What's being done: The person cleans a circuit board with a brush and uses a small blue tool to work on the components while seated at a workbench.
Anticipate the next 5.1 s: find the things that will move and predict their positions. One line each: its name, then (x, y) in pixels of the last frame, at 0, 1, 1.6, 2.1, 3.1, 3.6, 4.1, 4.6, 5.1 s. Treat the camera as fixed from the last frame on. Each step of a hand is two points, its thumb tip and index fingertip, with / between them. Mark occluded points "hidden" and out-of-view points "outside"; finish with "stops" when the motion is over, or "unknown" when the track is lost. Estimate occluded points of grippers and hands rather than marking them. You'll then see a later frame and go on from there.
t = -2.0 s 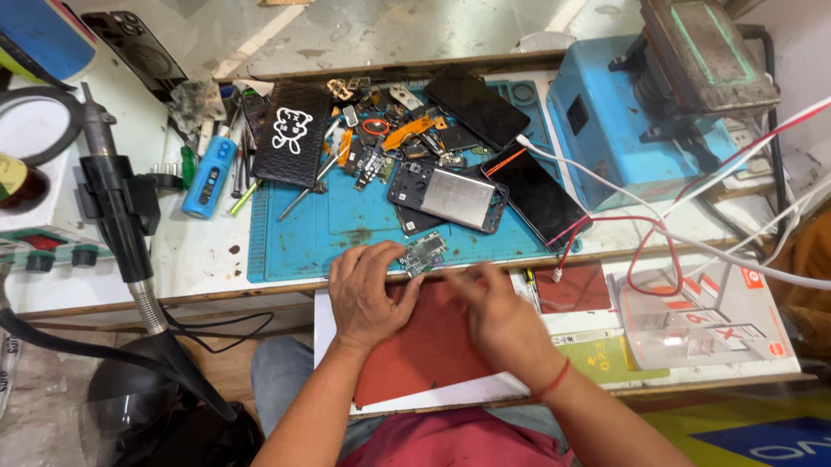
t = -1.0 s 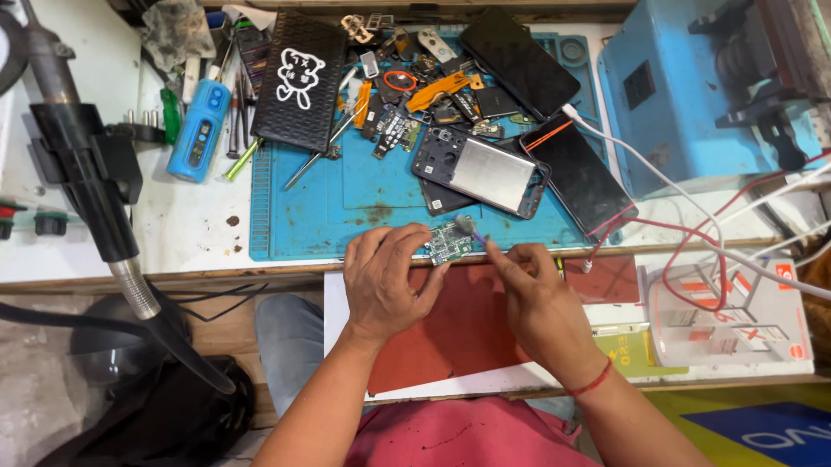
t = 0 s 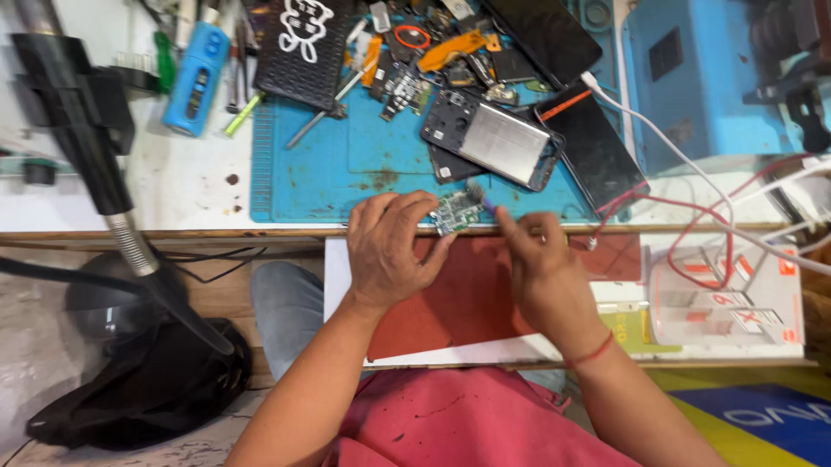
small purple-handled brush: (490, 206) (458, 231) (488, 222) (472, 222) (468, 234) (445, 235) (467, 234) (476, 229) (474, 218)
right hand: (514, 253)/(497, 211) (495, 275)/(467, 236) (516, 267)/(498, 221) (505, 263)/(476, 222) (490, 282)/(474, 232) (487, 279)/(451, 242) (501, 273)/(474, 232) (512, 262)/(480, 237) (509, 259)/(479, 219)

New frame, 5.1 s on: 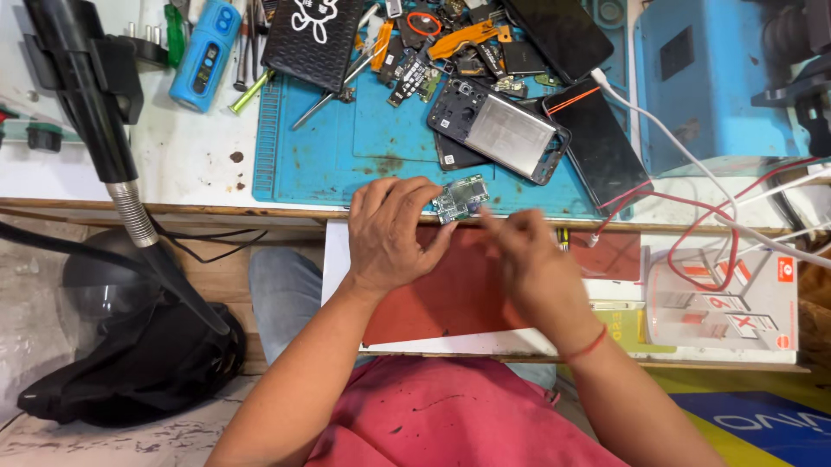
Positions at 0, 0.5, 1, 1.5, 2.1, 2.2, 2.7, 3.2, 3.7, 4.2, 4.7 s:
small purple-handled brush: (475, 208) (483, 198) (489, 189) (485, 202) (471, 211) (476, 202) (452, 229) (468, 222) (473, 226) (482, 213) (487, 201)
right hand: (507, 251)/(480, 208) (510, 241)/(487, 201) (512, 232)/(496, 191) (508, 244)/(490, 204) (499, 254)/(477, 212) (493, 246)/(482, 208) (488, 267)/(464, 227) (506, 272)/(479, 224) (507, 273)/(482, 224) (510, 259)/(487, 213) (505, 246)/(495, 201)

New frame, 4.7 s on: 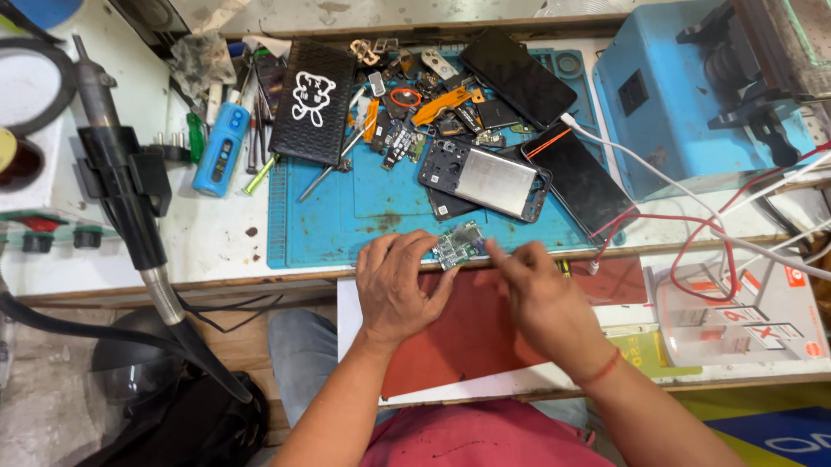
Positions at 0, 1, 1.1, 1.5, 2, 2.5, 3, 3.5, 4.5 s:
small green circuit board: (457, 245) (460, 244) (460, 244) (458, 245) (451, 246) (459, 238) (470, 234) (462, 234) (462, 237)
small purple-handled brush: (482, 244) (469, 251) (458, 251) (463, 262) (465, 252) (456, 267) (455, 269) (460, 261) (490, 256)
right hand: (505, 284)/(489, 243) (502, 297)/(477, 256) (496, 292)/(468, 250) (493, 305)/(471, 263) (503, 298)/(471, 254) (501, 309)/(461, 268) (506, 310)/(461, 271) (501, 300)/(464, 262) (518, 293)/(494, 253)

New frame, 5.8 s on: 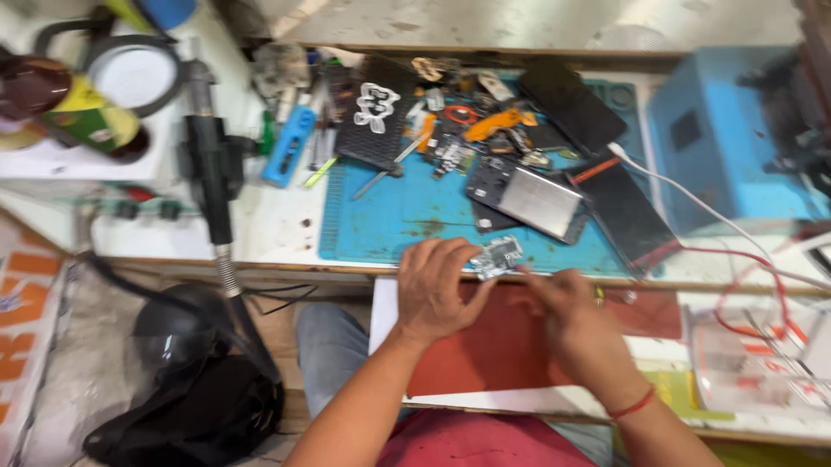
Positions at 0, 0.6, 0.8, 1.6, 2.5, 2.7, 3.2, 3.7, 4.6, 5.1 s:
small purple-handled brush: (517, 269) (526, 250) (547, 245) (516, 262) (515, 274) (525, 267) (500, 285) (528, 266) (512, 269) (508, 278)
left hand: (492, 279)/(475, 247) (521, 336)/(502, 325) (545, 404)/(523, 387) unknown
right hand: (547, 310)/(522, 270) (549, 292)/(535, 255) (562, 284)/(545, 253) (537, 295)/(521, 268) (538, 314)/(523, 276) (544, 312)/(526, 269) (533, 324)/(511, 281) (548, 314)/(527, 274) (529, 313)/(512, 274) (529, 317)/(510, 275)

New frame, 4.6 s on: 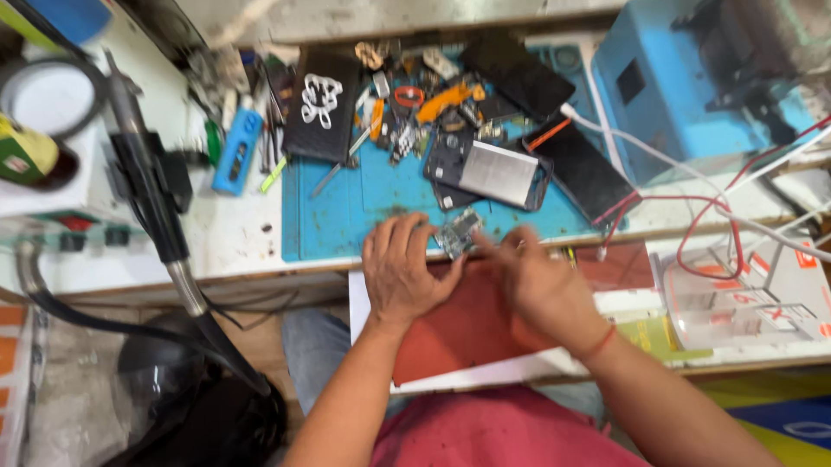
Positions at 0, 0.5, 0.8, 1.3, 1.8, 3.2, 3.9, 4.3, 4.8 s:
small purple-handled brush: (473, 236) (471, 246) (475, 255) (457, 244) (468, 256) (485, 235) (463, 259) (474, 242) (475, 245)
right hand: (496, 277)/(473, 241) (497, 280)/(472, 243) (504, 283)/(476, 249) (486, 281)/(469, 246) (507, 286)/(481, 249) (507, 278)/(481, 243) (510, 290)/(475, 254) (505, 270)/(486, 235) (505, 276)/(482, 238)

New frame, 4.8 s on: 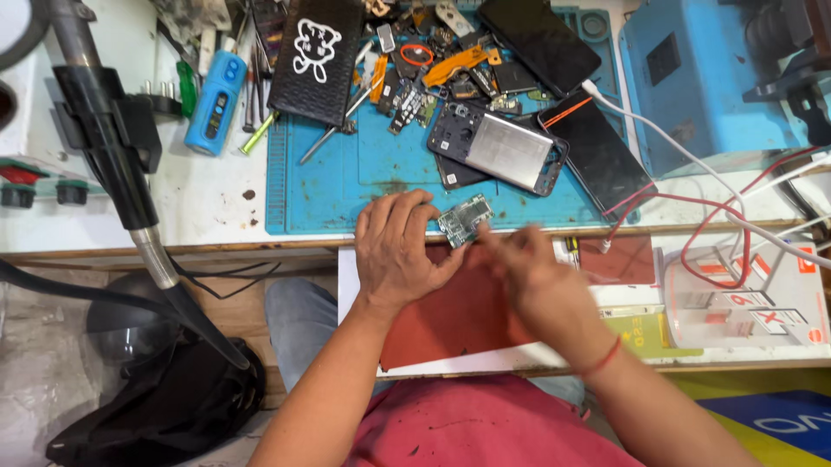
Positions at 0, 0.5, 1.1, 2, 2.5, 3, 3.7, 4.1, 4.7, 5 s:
small purple-handled brush: (476, 230) (480, 241) (499, 210) (495, 235) (486, 218) (481, 227) (470, 238) (494, 204) (471, 228) (466, 236)
right hand: (506, 264)/(485, 223) (515, 279)/(485, 237) (522, 259)/(506, 212) (536, 273)/(504, 221) (523, 254)/(498, 207) (524, 264)/(494, 221) (504, 260)/(484, 223) (517, 246)/(491, 215) (508, 262)/(480, 224) (510, 264)/(475, 229)

